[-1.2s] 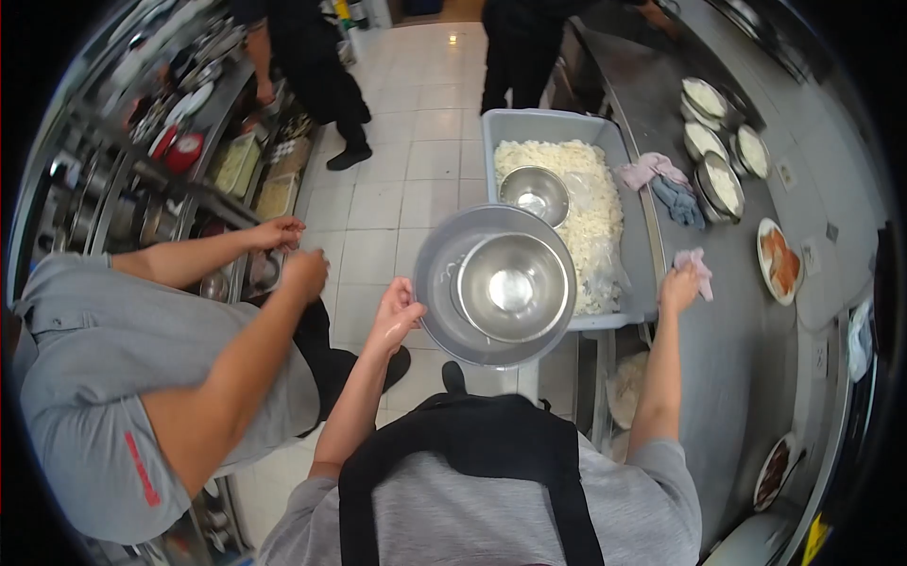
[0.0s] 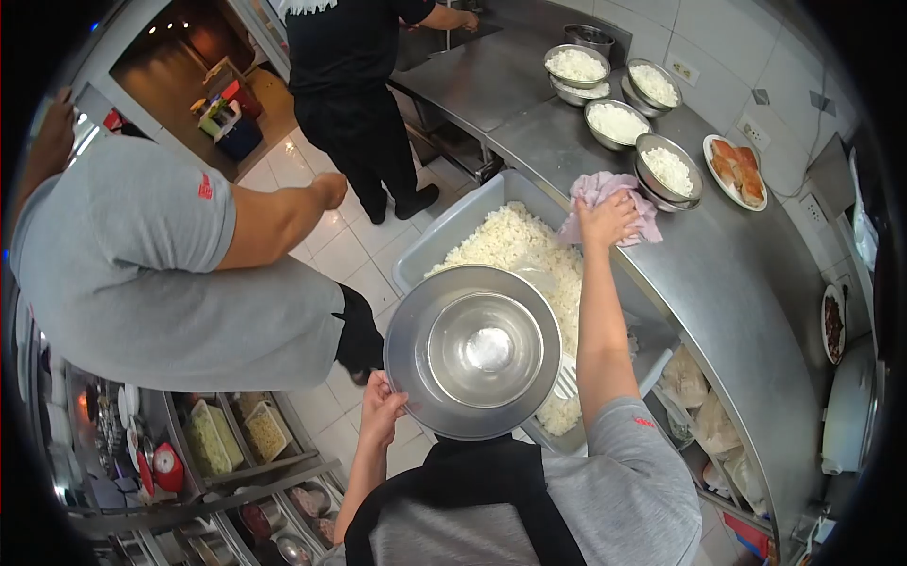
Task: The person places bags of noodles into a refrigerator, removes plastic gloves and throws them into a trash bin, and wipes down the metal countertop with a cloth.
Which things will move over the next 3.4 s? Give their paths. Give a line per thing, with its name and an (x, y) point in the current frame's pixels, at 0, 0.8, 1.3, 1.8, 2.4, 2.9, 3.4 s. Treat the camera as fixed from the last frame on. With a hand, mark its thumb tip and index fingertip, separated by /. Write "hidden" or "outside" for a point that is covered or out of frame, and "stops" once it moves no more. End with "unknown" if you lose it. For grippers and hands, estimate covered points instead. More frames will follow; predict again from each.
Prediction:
gray plastic basin with steel bowl nested inside: (473, 351) (427, 267) (481, 155) (518, 111) (516, 108) (526, 133) hidden
pink cloth: (612, 209) (593, 202) (595, 188) stops
left hand: (405, 391)/(394, 377) (361, 266)/(368, 254) (417, 177)/(422, 168) (482, 121)/(479, 120) (480, 117)/(486, 128) (552, 251)/(557, 251) (632, 565)/(642, 558)
right hand: (582, 199)/(629, 189) (582, 204)/(593, 192) (588, 179)/(602, 167) (573, 214)/(609, 200) (482, 481)/(502, 496) (446, 547)/(458, 562) outside

